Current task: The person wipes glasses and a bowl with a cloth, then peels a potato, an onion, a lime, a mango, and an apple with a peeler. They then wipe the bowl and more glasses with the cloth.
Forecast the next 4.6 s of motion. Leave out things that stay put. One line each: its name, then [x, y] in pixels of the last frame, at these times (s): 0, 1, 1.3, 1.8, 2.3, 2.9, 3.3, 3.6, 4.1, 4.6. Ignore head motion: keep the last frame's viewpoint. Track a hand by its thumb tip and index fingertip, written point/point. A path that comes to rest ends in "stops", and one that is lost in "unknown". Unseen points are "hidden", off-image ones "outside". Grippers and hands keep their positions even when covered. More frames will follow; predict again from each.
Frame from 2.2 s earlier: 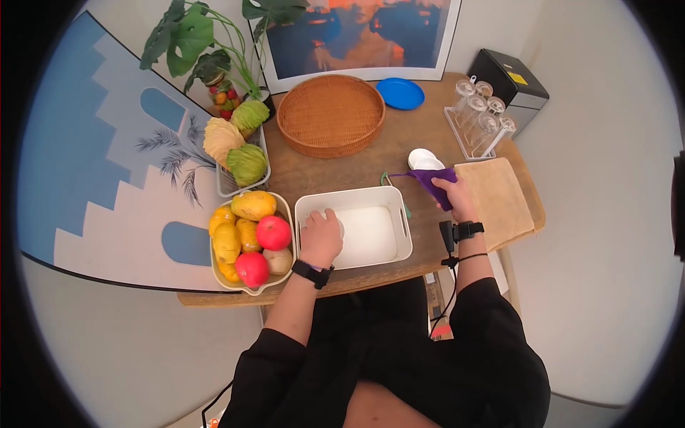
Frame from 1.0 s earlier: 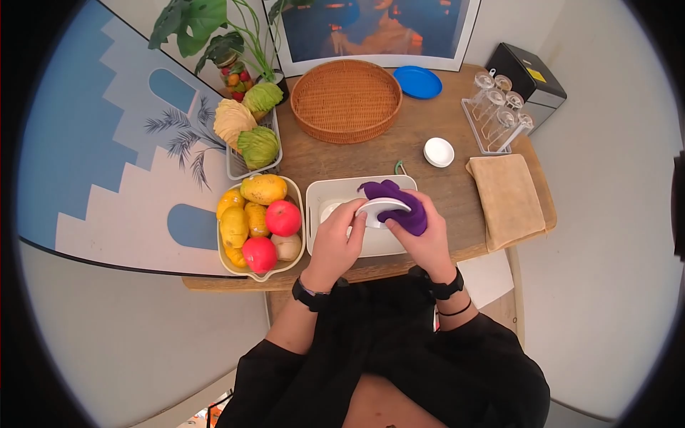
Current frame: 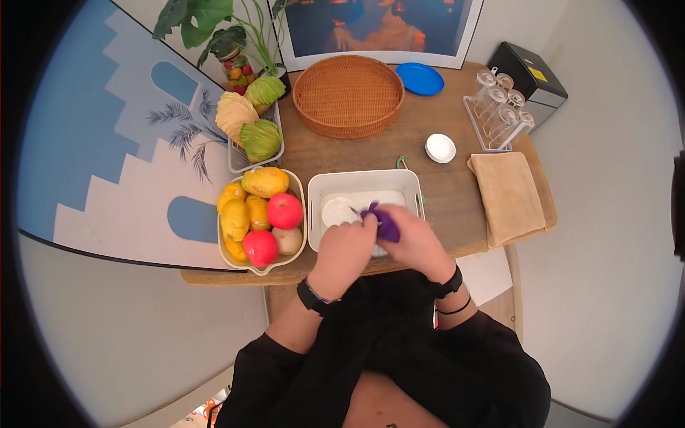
purple cloth: [383, 224] [398, 218] [390, 230] [387, 231] [392, 211] [399, 242] [435, 194] [446, 171] [444, 166] [415, 184]
small white bowl: [384, 213] [386, 217] [385, 216] [383, 213] [381, 211] [352, 198] [444, 159] [453, 149] [442, 143] [444, 146]
small white bowl: [337, 211] [337, 211] [337, 211] [337, 211] [337, 211] [337, 211] [344, 216] [347, 219] [352, 222] [366, 211]
left hand: [364, 235]/[364, 228] [368, 224]/[374, 211] [369, 234]/[367, 229] [375, 228]/[370, 225] [369, 221]/[364, 217] [339, 196]/[337, 194] [356, 201]/[342, 191] [348, 216]/[341, 202] [343, 210]/[340, 201] [342, 206]/[347, 197]
right hand: [376, 240]/[379, 210] [383, 234]/[388, 207] [385, 237]/[387, 213] [380, 240]/[383, 217] [380, 229]/[386, 202] [394, 249]/[391, 210] [434, 193]/[440, 172] [446, 161]/[446, 157] [441, 160]/[446, 148] [400, 207]/[421, 157]

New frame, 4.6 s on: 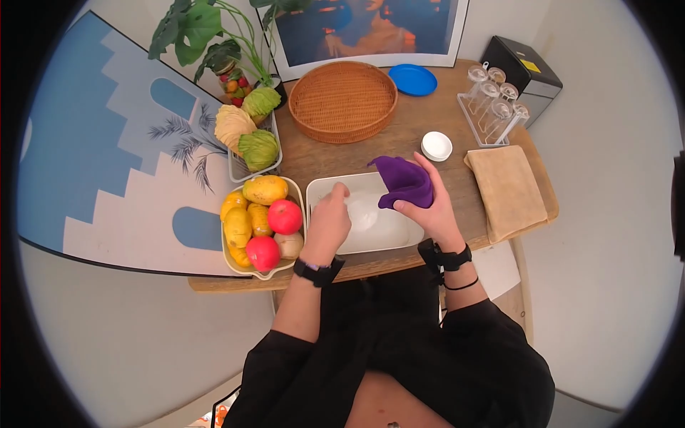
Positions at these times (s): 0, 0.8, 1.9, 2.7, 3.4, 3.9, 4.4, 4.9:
purple cloth: [406, 183] [383, 191] [393, 195] [395, 195] [397, 193] [397, 197] [394, 194] [391, 193]
small white bowl: [361, 212] [374, 201] [373, 205] [375, 200] [374, 201] [378, 202] [373, 209] [366, 211]
left hand: [339, 209]/[343, 200] [362, 210]/[364, 195] [366, 215]/[370, 235] [371, 216]/[371, 230] [364, 215]/[364, 229] [375, 221]/[375, 231] [390, 235]/[387, 240] [388, 236]/[387, 244]
right hand: [393, 207]/[411, 157] [371, 215]/[374, 190] [374, 208]/[380, 185] [384, 203]/[385, 185] stops

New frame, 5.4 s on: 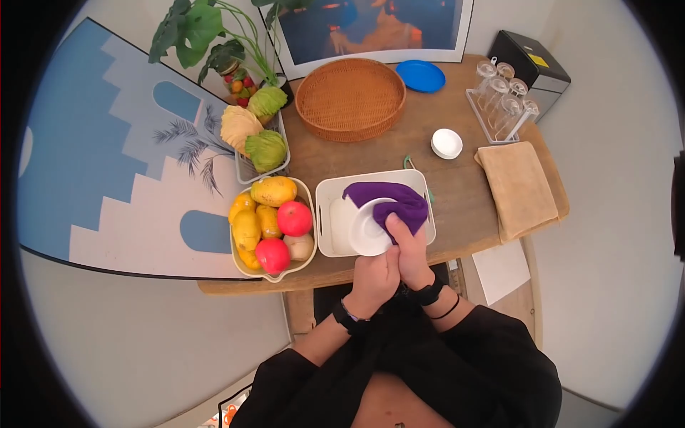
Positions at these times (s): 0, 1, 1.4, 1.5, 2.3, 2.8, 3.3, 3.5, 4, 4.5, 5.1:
purple cloth: [396, 204] [409, 195] [396, 196] [414, 191] [444, 174] [449, 145] [461, 203] [460, 193] [466, 195] [481, 227] [460, 250]
small white bowl: [371, 227] [383, 215] [372, 217] [366, 216] [439, 156] [445, 133] [449, 142] stops
left hand: [395, 245]/[394, 242] [390, 235]/[388, 241] [365, 218]/[364, 227] [352, 215]/[354, 230] [382, 234]/[375, 231] [383, 246]/[376, 241] [389, 255]/[382, 248] [386, 255]/[380, 250] [381, 254]/[379, 251] [471, 240]/[463, 202] [455, 265]/[453, 240]
right hand: [391, 215]/[389, 198] [398, 207]/[398, 187] [391, 205]/[390, 183] [410, 198]/[410, 180] [443, 167]/[440, 166] [447, 136]/[448, 139] [464, 197]/[456, 197] [466, 199]/[477, 188] [478, 189]/[486, 189] [494, 220]/[492, 203] [478, 261]/[481, 241]

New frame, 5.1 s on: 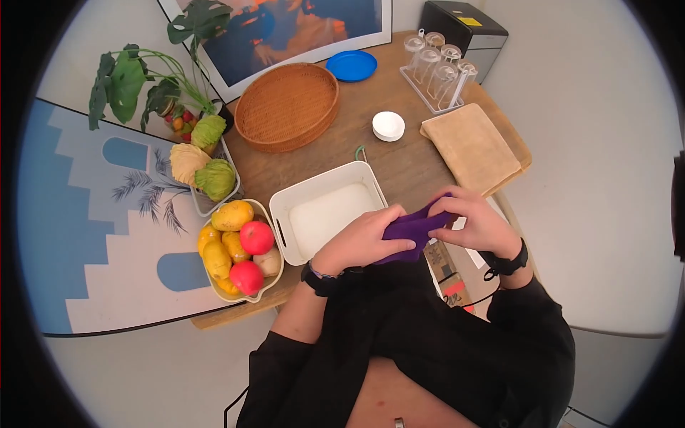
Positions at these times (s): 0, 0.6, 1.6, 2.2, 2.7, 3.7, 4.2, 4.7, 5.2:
purple cloth: [413, 230] [418, 220] [423, 229] [433, 230] [421, 225] [418, 205] [413, 210] [402, 222] [414, 232]
left hand: [412, 245]/[406, 222] [395, 230]/[391, 214] [385, 227]/[391, 219] [415, 244]/[414, 234] [403, 229]/[404, 218] [396, 241]/[403, 221] [390, 242]/[402, 224] [381, 205]/[395, 187] [393, 193]/[392, 179]
right hand: [435, 236]/[432, 217] [443, 212]/[435, 213] [442, 206]/[433, 179] [432, 244]/[418, 201] [417, 217]/[402, 210] [436, 198]/[401, 199] [435, 198]/[411, 195] [412, 244]/[408, 201] [450, 237]/[413, 216]

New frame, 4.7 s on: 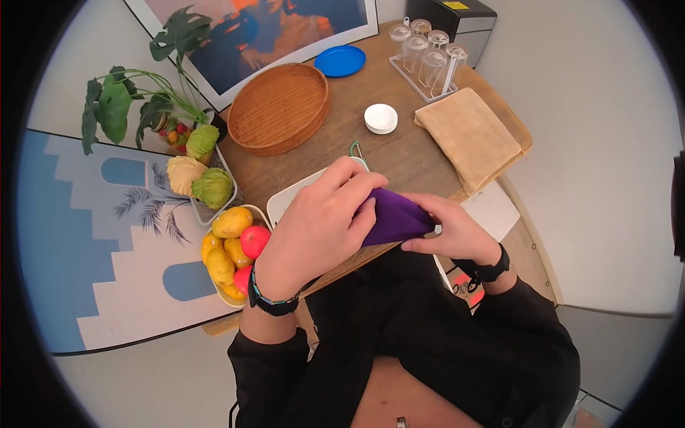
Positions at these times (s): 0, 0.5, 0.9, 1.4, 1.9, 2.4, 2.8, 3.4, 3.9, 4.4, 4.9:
purple cloth: [394, 217] [408, 227] [395, 215] [403, 216] [414, 196] [413, 195] [416, 207] [420, 178] [421, 167] stops
clear drinking glass: [431, 68] [431, 68] [431, 68] [431, 68] [431, 68] [431, 68] [431, 68] [431, 68] [435, 62] [430, 50] [291, 201]
left hand: [366, 202]/[379, 183] [378, 188]/[376, 175] [382, 138]/[373, 131] [393, 200]/[391, 190] [410, 254]/[411, 241] [399, 219]/[386, 197] [399, 220]/[390, 202] [383, 234]/[374, 214] [367, 238]/[362, 225] [367, 233]/[363, 231] [354, 241]/[350, 238]
right hand: [407, 239]/[399, 194] [446, 228]/[408, 209] [413, 242]/[386, 215] [406, 218]/[389, 210] [423, 193]/[396, 194] [439, 198]/[414, 186] [413, 203]/[406, 193] [422, 157]/[419, 152] [444, 81]/[446, 59] [431, 53]/[439, 30] [304, 215]/[282, 188]

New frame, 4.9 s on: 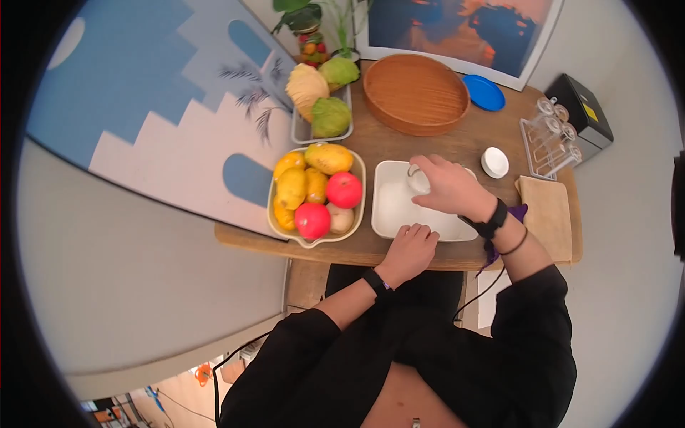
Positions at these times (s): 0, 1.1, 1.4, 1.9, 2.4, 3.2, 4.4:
clear drinking glass: [545, 131] [545, 131] [549, 121] [562, 117] [436, 182] [431, 175] [431, 175]
clear drinking glass: [539, 112] [539, 112] [539, 112] [539, 112] [539, 112] [543, 109] [464, 176]
left hand: [431, 246]/[431, 241] [412, 185]/[410, 160] [410, 188]/[412, 162] [408, 187]/[410, 146] [411, 192]/[409, 142] [444, 169]/[428, 158] [443, 169]/[425, 163]
right hand: [421, 199]/[418, 164] [567, 147]/[570, 138] [550, 126]/[559, 113] [561, 116]/[573, 99] [442, 199]/[436, 155] [539, 109]/[551, 94] [464, 191]/[463, 160]

